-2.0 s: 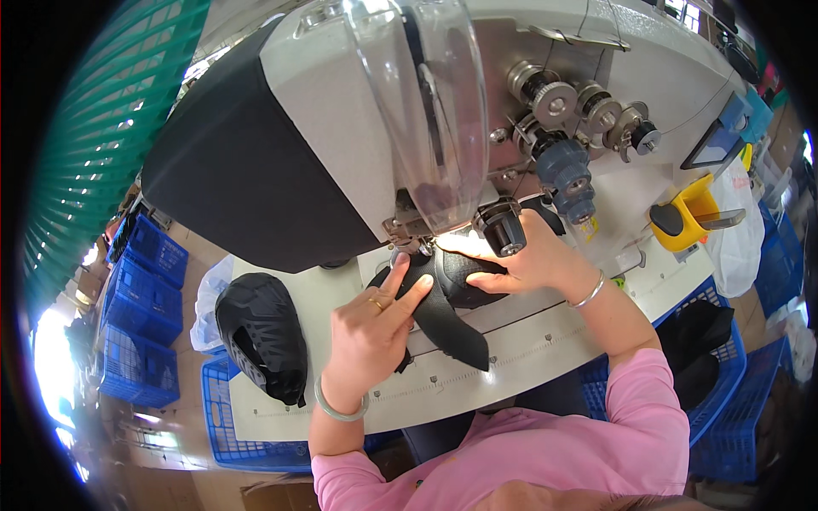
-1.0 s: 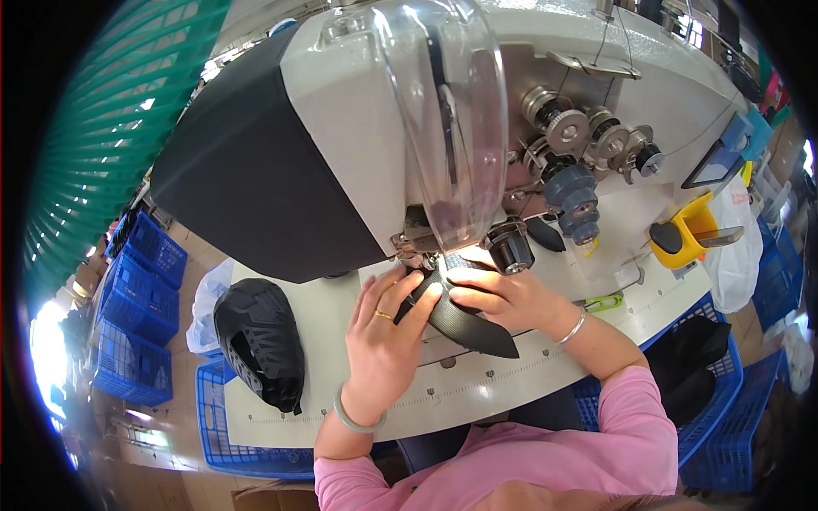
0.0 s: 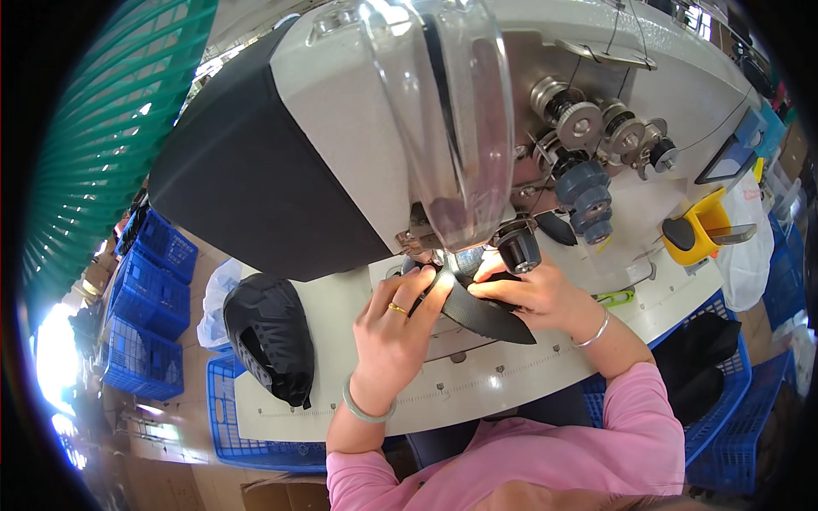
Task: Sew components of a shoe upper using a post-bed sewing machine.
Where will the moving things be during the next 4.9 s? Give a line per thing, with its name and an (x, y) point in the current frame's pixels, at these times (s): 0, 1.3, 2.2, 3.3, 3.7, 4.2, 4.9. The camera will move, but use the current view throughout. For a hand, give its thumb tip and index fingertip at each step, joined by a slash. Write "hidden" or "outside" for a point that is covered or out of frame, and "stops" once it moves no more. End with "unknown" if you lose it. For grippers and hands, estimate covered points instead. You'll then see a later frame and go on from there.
black shoe upper: (476, 275) (476, 274) (484, 279) (478, 300) (496, 288) (492, 287) (537, 259)
curved black toe cap piece: (478, 312) (473, 299) (468, 300) (465, 287) (469, 304) (464, 302) (462, 297)
right hand: (486, 313)/(478, 292) (482, 304)/(467, 280) (482, 305)/(462, 274) (483, 317)/(460, 295) (474, 321)/(465, 305) (471, 316)/(461, 295) (466, 323)/(460, 303)

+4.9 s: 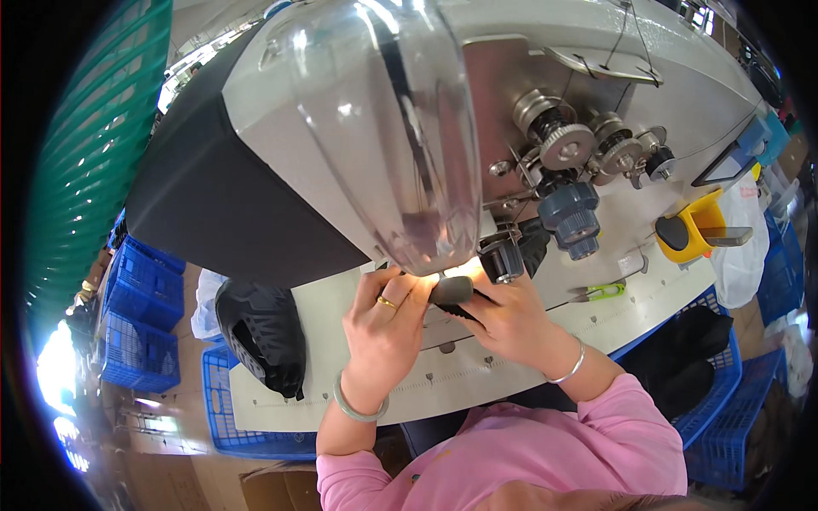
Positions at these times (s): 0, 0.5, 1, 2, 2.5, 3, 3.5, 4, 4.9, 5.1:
curved black toe cap piece: (450, 290) (450, 295) (447, 290) (446, 282) (443, 292) (440, 289) (434, 271) (442, 285) stops
left hand: (419, 298)/(430, 280) (418, 295)/(431, 275) (414, 294)/(428, 272) (418, 287)/(425, 274) (415, 299)/(427, 280) (412, 292)/(426, 274) (407, 286)/(419, 264) (413, 296)/(425, 274) stops
right hand: (454, 315)/(448, 296) (462, 310)/(453, 291) (462, 306)/(453, 288) (452, 310)/(444, 292) (476, 301)/(458, 279) (471, 302)/(456, 280) (452, 306)/(446, 283) (473, 302)/(453, 285) (471, 298)/(453, 276) (469, 301)/(451, 275)

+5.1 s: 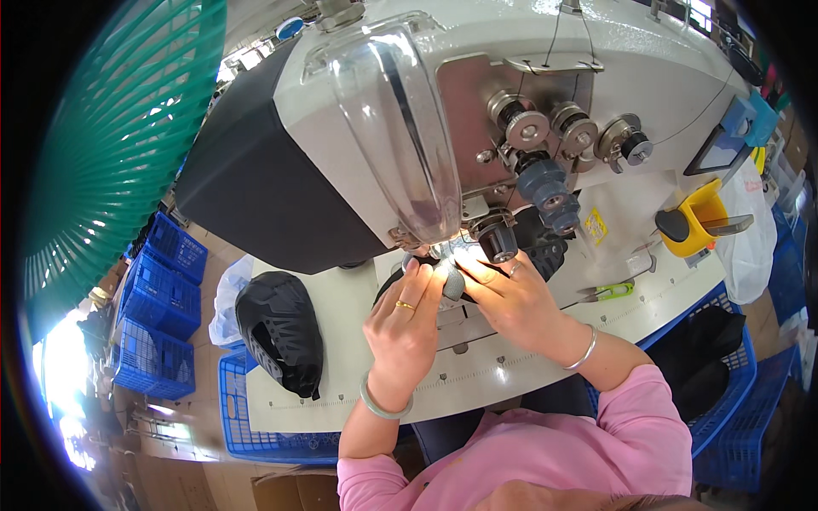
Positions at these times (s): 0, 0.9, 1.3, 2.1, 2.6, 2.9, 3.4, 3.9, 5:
black shoe upper: (537, 250) (477, 284) (494, 272) (502, 267) (505, 265) (509, 263) (485, 272) (468, 267) (428, 245)
curved black toe cap piece: (452, 282) (443, 267) (443, 273) (440, 260) (439, 256) (441, 253) (441, 255) (438, 255) hidden
left hand: (427, 294)/(438, 275) (429, 290)/(430, 269) (425, 295)/(435, 274) (428, 279)/(429, 268) (428, 279)/(431, 267) (428, 272)/(430, 261) (430, 273)/(431, 258) (413, 264)/(410, 255) (398, 237)/(397, 230)
right hand: (480, 300)/(463, 275) (483, 284)/(469, 252) (473, 289)/(465, 254) (464, 286)/(459, 251) (461, 279)/(457, 243) (458, 270)/(469, 263) (468, 255)/(478, 255) (463, 239)/(452, 220) (487, 259)/(477, 243)

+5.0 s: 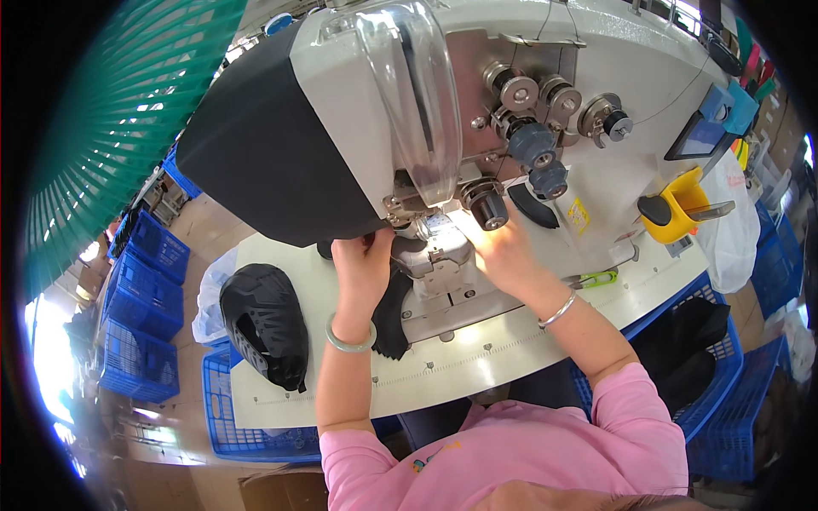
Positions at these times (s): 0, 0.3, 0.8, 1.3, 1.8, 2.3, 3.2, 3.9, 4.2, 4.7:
black shoe upper: (415, 230) (411, 239) (362, 299) (448, 349) (455, 353) (449, 352) (264, 319) (284, 307) stops
left hand: (384, 226)/(384, 219) (380, 216)/(376, 200) (331, 273)/(326, 260) (412, 307)/(405, 333) (427, 315)/(432, 326) (422, 318)/(422, 324) (220, 287)/(217, 273) (516, 389)/(524, 341) (496, 384)/(509, 345) (465, 384)/(495, 344)
right hand: (472, 248)/(463, 231) (473, 232)/(460, 208) (404, 287)/(377, 248) (439, 300)/(437, 319) (436, 284)/(436, 315) (430, 288)/(429, 313) (418, 347)/(406, 355) (623, 350)/(630, 332) (660, 376)/(683, 376) (688, 348)/(706, 360)

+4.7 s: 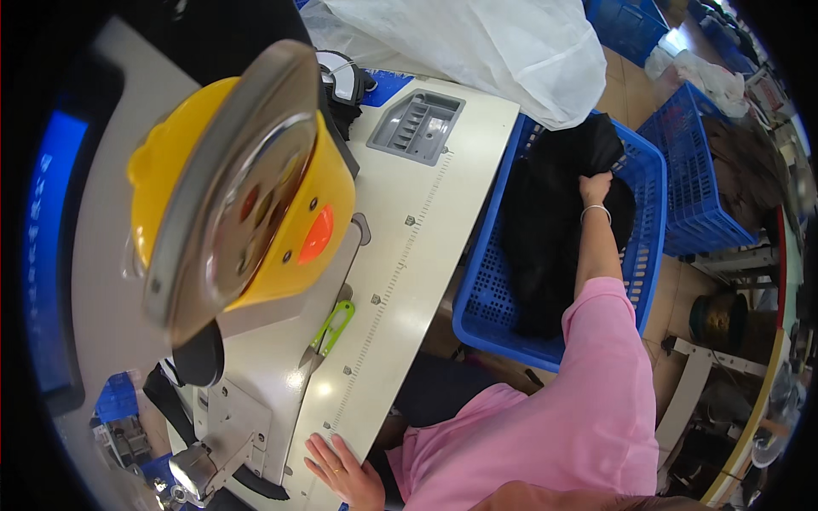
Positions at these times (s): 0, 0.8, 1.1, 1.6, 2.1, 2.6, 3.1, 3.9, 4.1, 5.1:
stack of black shoe uppers: (573, 160) (545, 300) (483, 344) (486, 357) (490, 366) (525, 359) (537, 190) (438, 186) (437, 188) (440, 198)
stack of black shoe uppers: (616, 220) (616, 220) (616, 220) (606, 231) (583, 276) (540, 324) hidden hidden hidden hidden
black shoe upper: hidden hidden hidden hidden hidden hidden (531, 164) (445, 166) (442, 168) (424, 214)
left hand: (351, 463)/(329, 435) (483, 399)/(452, 355) (445, 374)/(442, 354) (448, 394)/(447, 365) (477, 380)/(472, 366) (536, 404)/(528, 374) (521, 347)/(517, 325) (438, 326)/(430, 287) (422, 382)/(412, 346) (402, 364)/(364, 301)
right hand: (578, 174)/(609, 171) (554, 289)/(553, 266) (506, 337)/(504, 331) (577, 267)/(587, 244) (569, 306)/(586, 301) (567, 278)/(556, 277) (614, 138)/(586, 115) (435, 300)/(467, 205) (462, 278)/(442, 223) (449, 278)/(462, 253)

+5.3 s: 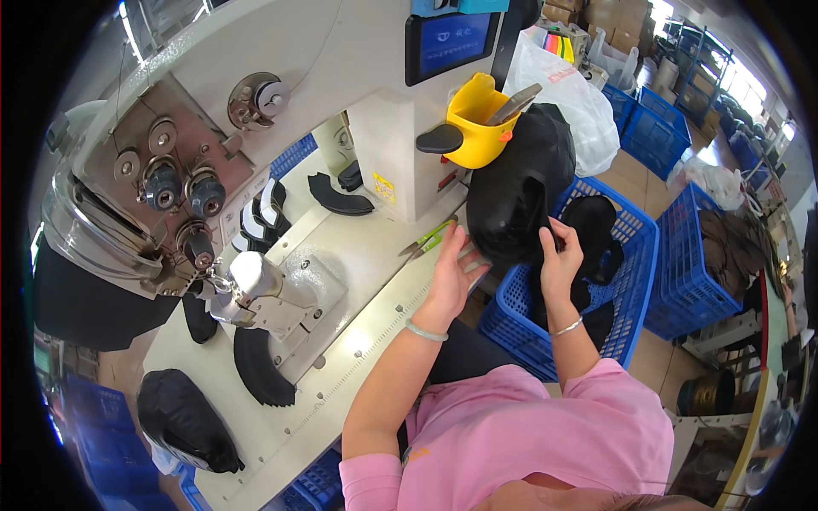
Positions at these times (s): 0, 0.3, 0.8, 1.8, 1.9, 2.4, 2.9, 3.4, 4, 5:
black shoe upper: (514, 198) (512, 210) (453, 282) (354, 370) (355, 373) (354, 379) (354, 376) (352, 372) (353, 377) (300, 310)
left hand: (461, 228)/(454, 225) (475, 221)/(469, 203) (352, 265)/(408, 249) (290, 355)/(301, 345) (291, 355)/(301, 342) (293, 350)/(296, 330) (293, 351)/(297, 331) (291, 357)/(293, 336) (293, 370)/(295, 350) (275, 343)/(251, 323)
right hand: (539, 227)/(545, 221) (525, 238)/(545, 209) (514, 276)/(492, 253) (377, 383)/(346, 314) (377, 385)/(349, 312) (380, 397)/(358, 308) (377, 388)/(357, 306) (385, 374)/(349, 299) (398, 386)/(353, 317) (325, 303)/(300, 296)

